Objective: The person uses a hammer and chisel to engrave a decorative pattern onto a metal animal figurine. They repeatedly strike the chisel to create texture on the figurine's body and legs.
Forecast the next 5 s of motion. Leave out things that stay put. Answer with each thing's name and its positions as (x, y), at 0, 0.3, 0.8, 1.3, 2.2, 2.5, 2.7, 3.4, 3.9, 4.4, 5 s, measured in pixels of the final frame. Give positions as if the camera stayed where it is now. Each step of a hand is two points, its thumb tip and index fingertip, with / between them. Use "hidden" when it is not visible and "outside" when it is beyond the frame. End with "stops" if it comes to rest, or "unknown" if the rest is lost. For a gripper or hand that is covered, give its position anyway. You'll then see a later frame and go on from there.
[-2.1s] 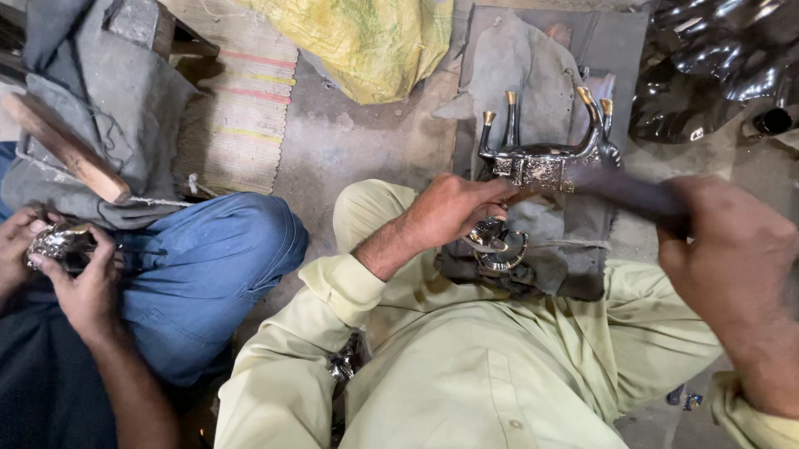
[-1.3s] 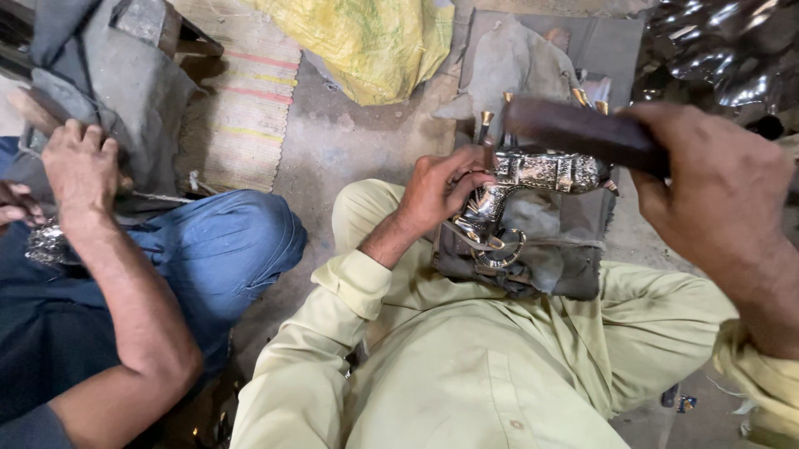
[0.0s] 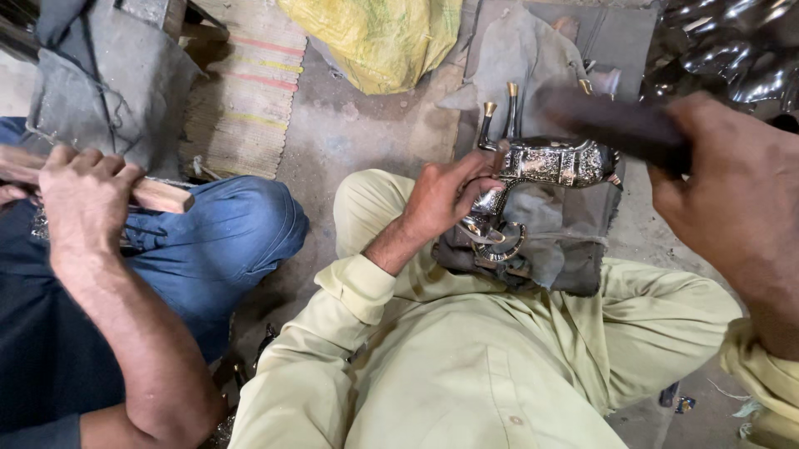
dark wooden striking bar: (630, 127) (607, 160) (610, 162) (620, 165) (605, 326) (641, 350) stops
small metal chisel: (498, 161) (503, 174) (507, 183) (508, 184) (430, 116) (491, 105) (471, 102) (431, 136) (443, 140) (446, 145) (469, 213)
thin gray cord: (562, 237) (562, 237) (562, 237) (562, 237) (562, 237) (562, 237) (562, 237) (562, 237) (562, 237) (562, 237) (550, 223)
left hand: (497, 184)/(496, 157) (499, 193)/(501, 168) (500, 199)/(501, 172) (497, 199)/(501, 181) (434, 140)/(445, 131) (512, 100)/(515, 121) (494, 104)/(493, 121) (444, 135)/(452, 142) (460, 143)/(465, 150) (462, 148)/(469, 155) (504, 246)/(481, 193)
right hand: (651, 155)/(666, 127) (667, 182)/(661, 149) (665, 185)/(659, 151) (659, 196)/(658, 161) (608, 301)/(611, 295) (509, 258)/(511, 251) (521, 251)/(522, 250) (576, 206)/(558, 215) (596, 191)/(587, 162) (589, 191)/(570, 163) (565, 187)/(564, 160)

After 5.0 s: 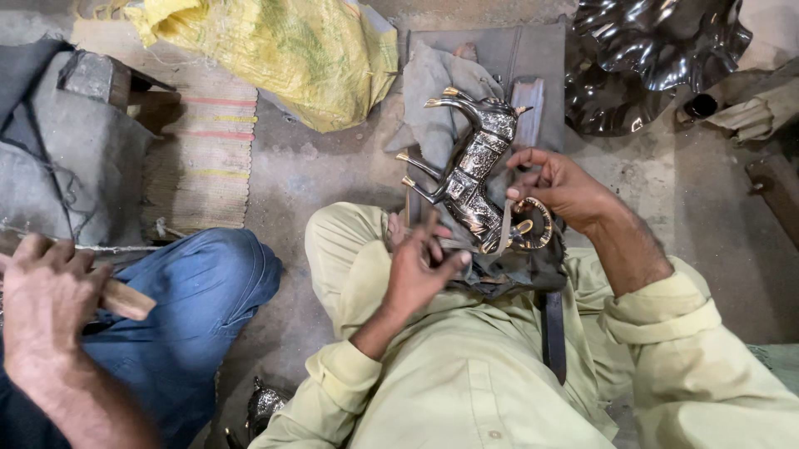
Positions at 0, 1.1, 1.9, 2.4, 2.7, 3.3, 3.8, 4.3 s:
engraved metal ram figurine: (469, 172) (472, 187) (480, 176) (479, 175) (491, 173) stops
dark wooden striking bar: (553, 332) (553, 332) (553, 332) (553, 332) (553, 332) (598, 280) (742, 255) outside
small metal chisel: (428, 231) (436, 219) (380, 162) (421, 206) (386, 195) (439, 165) (535, 175) (558, 175)
thin gray cord: (506, 227) (488, 248) (443, 206) (483, 221) (507, 228) stops
left hand: (466, 257)/(436, 210) (434, 230)/(441, 217) (399, 163)/(395, 181) (416, 207)/(409, 193) (393, 222)/(375, 208) (468, 198)/(458, 163) (549, 187)/(542, 164) (545, 196)/(569, 176)
right hand: (512, 192)/(507, 167) (553, 164)/(547, 152) (550, 123)/(540, 129) (563, 129)/(557, 123) (623, 171)/(628, 157) (553, 287)/(580, 256) (640, 265)/(632, 251) (713, 213)/(727, 178)

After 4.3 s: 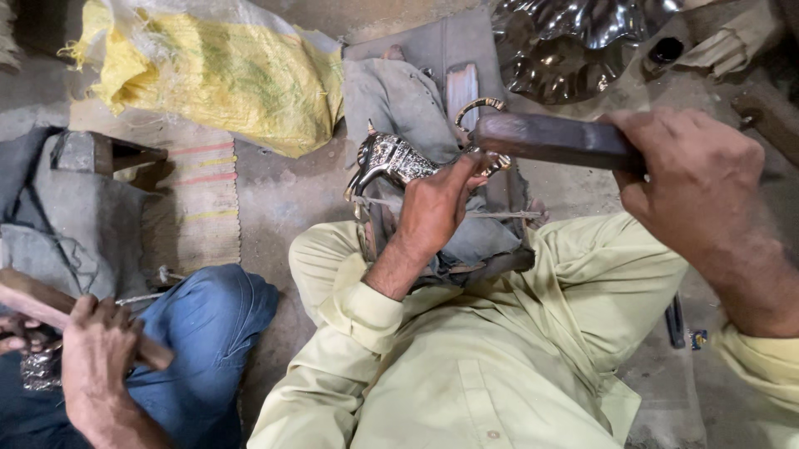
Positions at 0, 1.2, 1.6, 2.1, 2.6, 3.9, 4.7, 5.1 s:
dark wooden striking bar: (577, 142) (596, 147) (591, 155) (618, 144) (602, 154) (594, 158) (557, 153) (548, 106)
small metal chisel: (472, 157) (481, 172) (479, 175) (484, 173) (493, 174) (490, 178) (425, 158) (460, 166)
left hand: (467, 179)/(479, 157) (464, 185)/(479, 163) (460, 188)/(477, 165) (468, 186)/(478, 164) (470, 190)/(480, 169) (468, 199)/(475, 173) (445, 179)/(426, 163) (450, 191)/(450, 165)
right hand: (622, 165)/(621, 128) (634, 164)/(638, 132) (636, 167)/(634, 139) (633, 166)/(642, 134) (633, 183)/(632, 149) (621, 169)/(630, 149) (586, 196)/(596, 158) (567, 146)/(580, 106)

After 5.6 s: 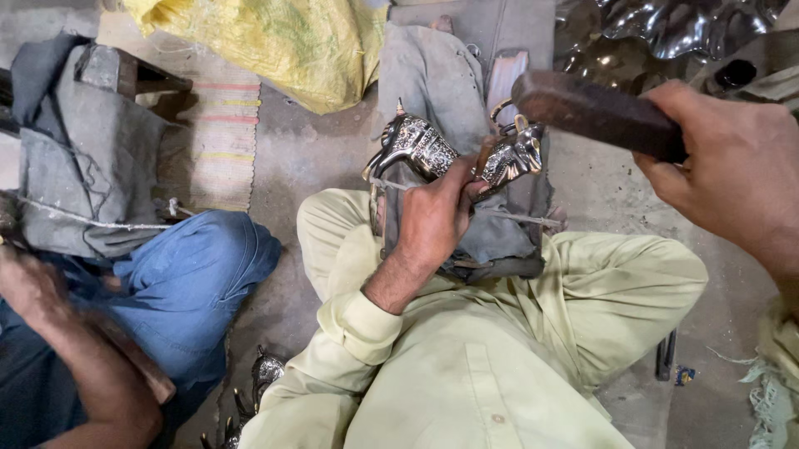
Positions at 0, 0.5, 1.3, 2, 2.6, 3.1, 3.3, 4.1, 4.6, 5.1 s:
dark wooden striking bar: (612, 117) (581, 101) (532, 101) (537, 113) (573, 74) (574, 143) (586, 139) (639, 145) (654, 159) (672, 177)
small metal chisel: (483, 158) (469, 159) (456, 170) (452, 167) (458, 175) (408, 163) (435, 153) (511, 156) (523, 164) (531, 172)
left hand: (480, 185)/(475, 161) (475, 184)/(462, 159) (465, 188)/(451, 177) (464, 190)/(449, 175) (464, 198)/(454, 175) (436, 185)/(423, 166) (455, 181)/(438, 160) (503, 179)/(502, 154) (498, 187)/(510, 160) (499, 193)/(513, 169)
right hand: (644, 157)/(645, 124) (626, 133)/(615, 98) (592, 108)/(575, 69) (589, 111)/(574, 78) (608, 120)/(600, 85) (627, 163)/(618, 129) (592, 186)/(604, 132) (662, 172)/(670, 132) (658, 187)/(670, 159) (652, 207)/(669, 183)

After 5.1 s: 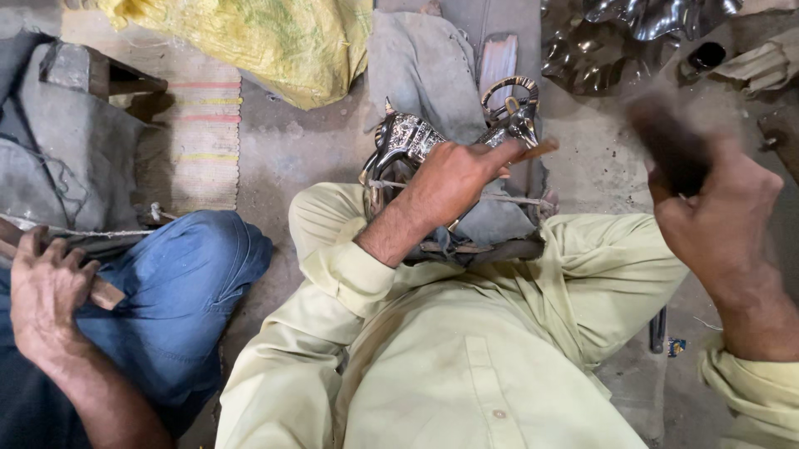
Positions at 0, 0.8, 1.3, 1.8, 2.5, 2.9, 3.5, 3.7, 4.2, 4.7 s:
dark wooden striking bar: (674, 147) (627, 171) (620, 172) (679, 90) (588, 88) (572, 124) (542, 91) (538, 109) (540, 108) (536, 102)
small metal chisel: (536, 151) (531, 163) (511, 145) (478, 154) (473, 143) (444, 137) (451, 148) (445, 149) (436, 159) (438, 161)
left hand: (504, 174)/(517, 149) (489, 181)/(515, 156) (494, 175)/(503, 145) (474, 171)/(473, 146) (471, 172)/(467, 142) (452, 170)/(443, 145) (453, 174)/(446, 153) (447, 172)/(438, 147) (436, 177)/(436, 157) (441, 180)/(435, 161)
right hand: (655, 178)/(672, 153) (655, 188)/(672, 168) (652, 200)/(650, 169) (619, 120)/(649, 92) (625, 116)/(630, 75) (589, 166)/(594, 116) (587, 101)/(577, 60) (596, 114)/(580, 73) (591, 114)/(582, 74) (587, 115)/(578, 73)

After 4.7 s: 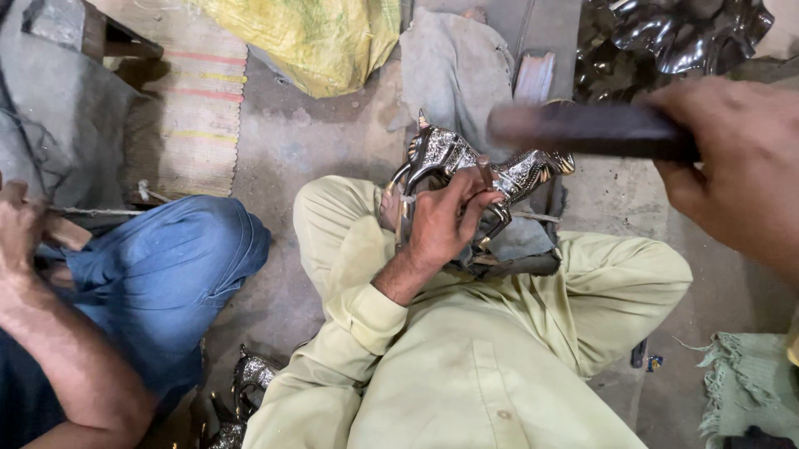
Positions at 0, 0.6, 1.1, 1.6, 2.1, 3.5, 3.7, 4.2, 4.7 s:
dark wooden striking bar: (605, 130) (590, 161) (606, 152) (630, 129) (612, 159) (617, 153) (601, 172) (522, 214) (571, 207)
small metal chisel: (484, 175) (487, 191) (497, 196) (502, 191) (506, 191) (503, 185) (502, 193) (390, 154) (451, 146)
left hand: (484, 194)/(482, 174) (486, 201)/(493, 191) (485, 204)/(491, 189) (489, 205)/(498, 185) (496, 205)/(501, 187) (504, 209)/(500, 183) (503, 210)/(500, 187) (429, 167)/(412, 150) (482, 160)/(465, 144)
right hand: (659, 149)/(659, 107) (667, 167)/(652, 124) (660, 166)/(660, 131) (673, 169)/(658, 125) (664, 166)/(657, 126) (673, 172)/(665, 128) (654, 196)/(650, 157) (496, 234)/(503, 230) (539, 217)/(541, 213)

